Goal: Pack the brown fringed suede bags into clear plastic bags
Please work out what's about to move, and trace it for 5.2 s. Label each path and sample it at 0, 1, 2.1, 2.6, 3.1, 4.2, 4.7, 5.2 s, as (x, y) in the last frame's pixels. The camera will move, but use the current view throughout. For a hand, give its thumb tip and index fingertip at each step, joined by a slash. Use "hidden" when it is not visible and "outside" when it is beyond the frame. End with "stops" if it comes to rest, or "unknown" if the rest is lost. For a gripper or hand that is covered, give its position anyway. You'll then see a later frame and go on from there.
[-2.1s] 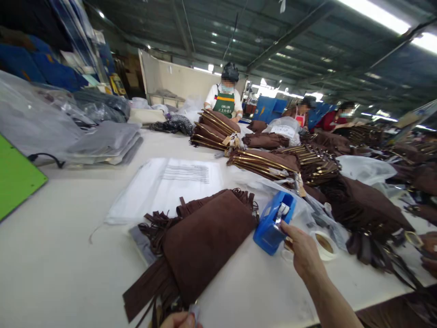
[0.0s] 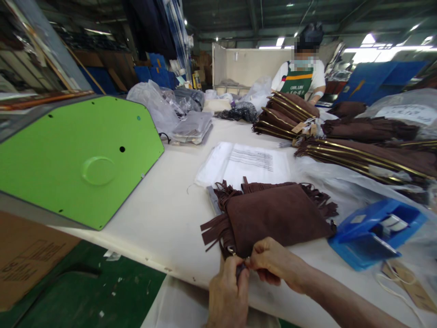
brown fringed suede bag: (273, 217) (273, 217) (273, 217) (273, 217) (278, 222) (229, 173) (220, 239) (219, 156)
small clear plastic sleeve: (240, 272) (244, 294) (241, 289) (246, 294) (261, 278) hidden hidden hidden
left hand: (245, 269)/(246, 266) (249, 270)/(254, 272) (248, 264)/(250, 261) (252, 269)/(254, 271) (237, 243)/(247, 230) (200, 177)/(220, 185) unknown
right hand: (250, 264)/(257, 271) (261, 271)/(261, 270) (249, 261)/(252, 266) (274, 272)/(266, 279) (284, 249)/(283, 258) (268, 211)/(245, 182) (224, 251)/(218, 230) unknown

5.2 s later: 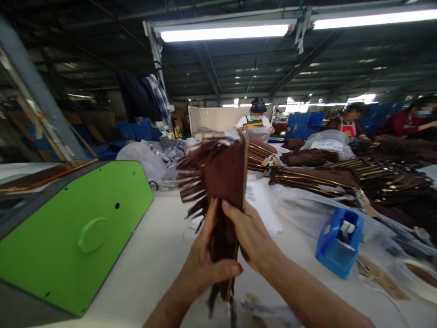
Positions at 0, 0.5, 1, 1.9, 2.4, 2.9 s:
brown fringed suede bag: (224, 205) (228, 245) (249, 257) (250, 236) (241, 260) (238, 211)
small clear plastic sleeve: hidden hidden hidden (120, 219) (134, 216) (137, 205)
left hand: (237, 266)/(216, 204) (226, 229)/(230, 217) (214, 273)/(226, 244) (217, 243)/(217, 235) (215, 264)/(214, 250) (202, 203)/(206, 205)

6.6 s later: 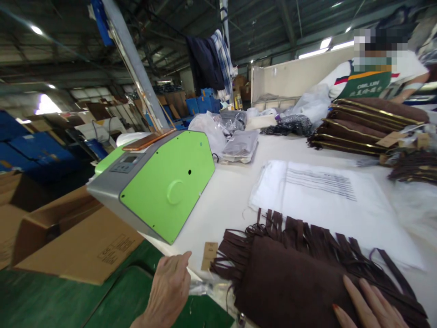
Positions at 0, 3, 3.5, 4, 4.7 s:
brown fringed suede bag: hidden (294, 278) (305, 285) (315, 294) (326, 276)
left hand: (185, 265)/(196, 253) (241, 258)/(258, 262) (267, 251)/(268, 237) outside/(327, 285) (269, 225)/(271, 236)

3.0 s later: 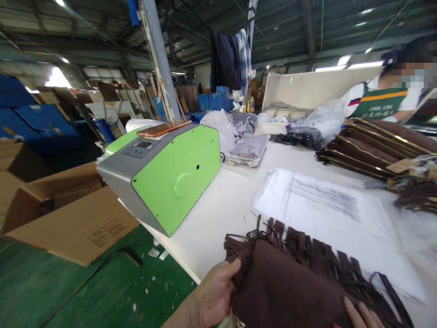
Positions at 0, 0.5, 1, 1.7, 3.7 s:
brown fringed suede bag: (297, 290) (308, 298) (314, 309) (328, 292) (331, 315)
left hand: (244, 262)/(259, 268) (271, 258)/(271, 244) outside/(327, 302) (274, 232)/(273, 243) (259, 227)/(264, 221)

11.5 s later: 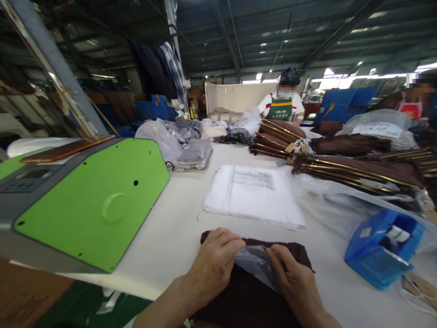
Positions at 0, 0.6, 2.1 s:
left hand: (234, 250)/(247, 247) (254, 282)/(253, 280) outside
right hand: (269, 253)/(268, 253) (272, 256)/(271, 253) (236, 295)/(228, 262)

